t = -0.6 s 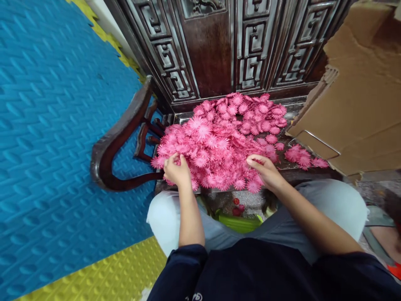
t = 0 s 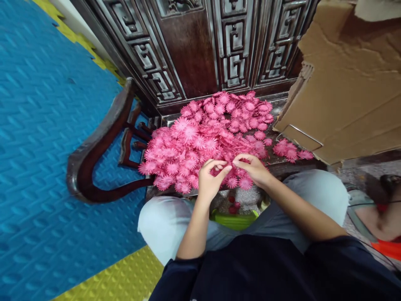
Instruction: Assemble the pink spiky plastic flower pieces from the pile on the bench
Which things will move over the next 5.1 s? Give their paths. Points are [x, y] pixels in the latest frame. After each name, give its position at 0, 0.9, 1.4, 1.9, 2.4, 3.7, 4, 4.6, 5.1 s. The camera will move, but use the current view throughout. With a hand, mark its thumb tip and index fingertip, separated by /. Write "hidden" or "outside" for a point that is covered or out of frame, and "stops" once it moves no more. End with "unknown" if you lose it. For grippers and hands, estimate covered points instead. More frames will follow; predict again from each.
pink spiky flower piece: [229, 165] [175, 156] hidden hidden hidden hidden hidden hidden hidden
left hand: [230, 167]/[227, 165] [178, 156]/[177, 158] [200, 159]/[194, 156] [199, 151]/[199, 152] [229, 160]/[226, 159] [225, 165]/[226, 167] [226, 164]/[224, 165] [230, 164]/[227, 165] [228, 161]/[225, 166]
right hand: [232, 164]/[233, 164] [237, 157]/[236, 158] [233, 160]/[233, 161] [236, 158]/[235, 162] [236, 156]/[234, 162] [229, 168]/[228, 162] [229, 168]/[226, 162] [231, 166]/[228, 159] [229, 169]/[232, 158]

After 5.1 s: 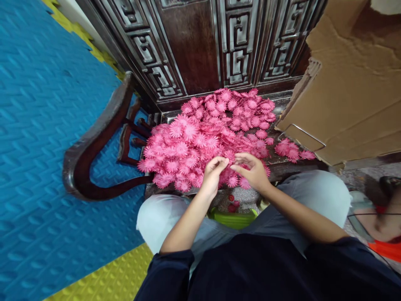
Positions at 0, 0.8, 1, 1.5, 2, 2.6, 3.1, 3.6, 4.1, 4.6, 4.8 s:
pink spiky flower piece: hidden [227, 158] [227, 158] [180, 145] hidden hidden hidden hidden hidden hidden hidden
pink spiky flower piece: hidden hidden hidden hidden hidden hidden hidden hidden [226, 160] [181, 146] hidden
left hand: [230, 160]/[226, 165] [225, 156]/[223, 164] [221, 156]/[221, 163] [177, 143]/[178, 147] [173, 148]/[166, 148] [231, 163]/[227, 161] [230, 163]/[228, 161] [231, 166]/[230, 164] [228, 160]/[225, 167] [179, 146]/[181, 150] [188, 147]/[187, 148]
right hand: [230, 168]/[234, 158] [231, 164]/[234, 167] [232, 165]/[234, 168] [233, 161]/[238, 163] [232, 162]/[238, 162] [230, 165]/[236, 168] [231, 165]/[237, 168] [230, 168]/[231, 170] [229, 169]/[234, 172] [230, 170]/[231, 168] [231, 167]/[232, 166]

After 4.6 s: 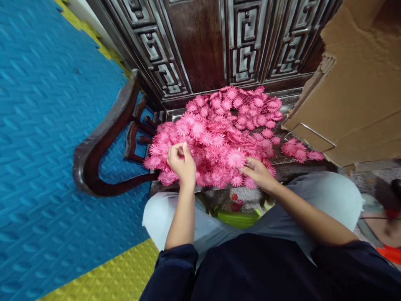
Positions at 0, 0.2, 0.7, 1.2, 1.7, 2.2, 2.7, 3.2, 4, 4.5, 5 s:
pink spiky flower piece: hidden hidden hidden hidden hidden [234, 161] [221, 156] hidden hidden hidden hidden
left hand: [185, 144]/[187, 148] [194, 145]/[192, 147] [239, 166]/[238, 163] [232, 162]/[233, 163] [232, 164]/[233, 165] [235, 164]/[231, 164] [216, 152]/[213, 155] [198, 147]/[195, 146] [240, 164]/[236, 161] [233, 162]/[234, 164] [234, 163]/[235, 163]

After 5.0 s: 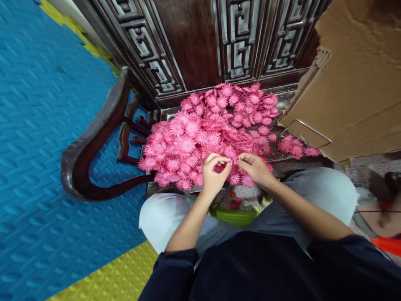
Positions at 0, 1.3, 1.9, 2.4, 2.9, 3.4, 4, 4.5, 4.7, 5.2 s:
pink spiky flower piece: hidden hidden [228, 162] [201, 151] hidden hidden hidden hidden hidden hidden
left hand: [230, 162]/[231, 162] [232, 163]/[231, 164] [228, 163]/[221, 164] [197, 147]/[195, 154] [197, 146]/[190, 145] [235, 162]/[231, 161] [229, 160]/[230, 161] [229, 161]/[230, 161] [228, 162]/[229, 162] [228, 165]/[228, 166]

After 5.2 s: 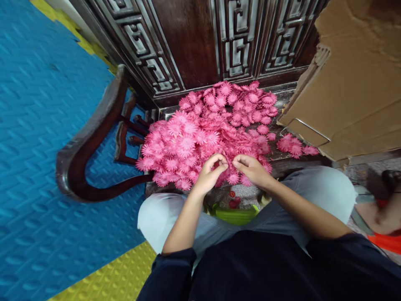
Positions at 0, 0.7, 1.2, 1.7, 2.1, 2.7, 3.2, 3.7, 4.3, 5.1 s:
pink spiky flower piece: hidden hidden hidden hidden hidden hidden [228, 159] [220, 157] hidden hidden
left hand: [227, 165]/[227, 166] [234, 165]/[230, 163] [227, 164]/[227, 165] [231, 164]/[227, 166] [231, 164]/[223, 168] [228, 164]/[225, 166] [229, 161]/[229, 165] [215, 154]/[214, 161] [196, 147]/[192, 148] [211, 153]/[206, 152]

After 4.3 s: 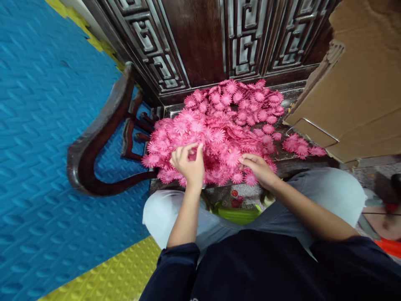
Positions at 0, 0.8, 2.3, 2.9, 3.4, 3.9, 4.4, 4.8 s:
left hand: [202, 145]/[198, 146] [217, 151]/[212, 150] [237, 160]/[235, 160] [236, 158]/[234, 162] [239, 162]/[235, 164] stops

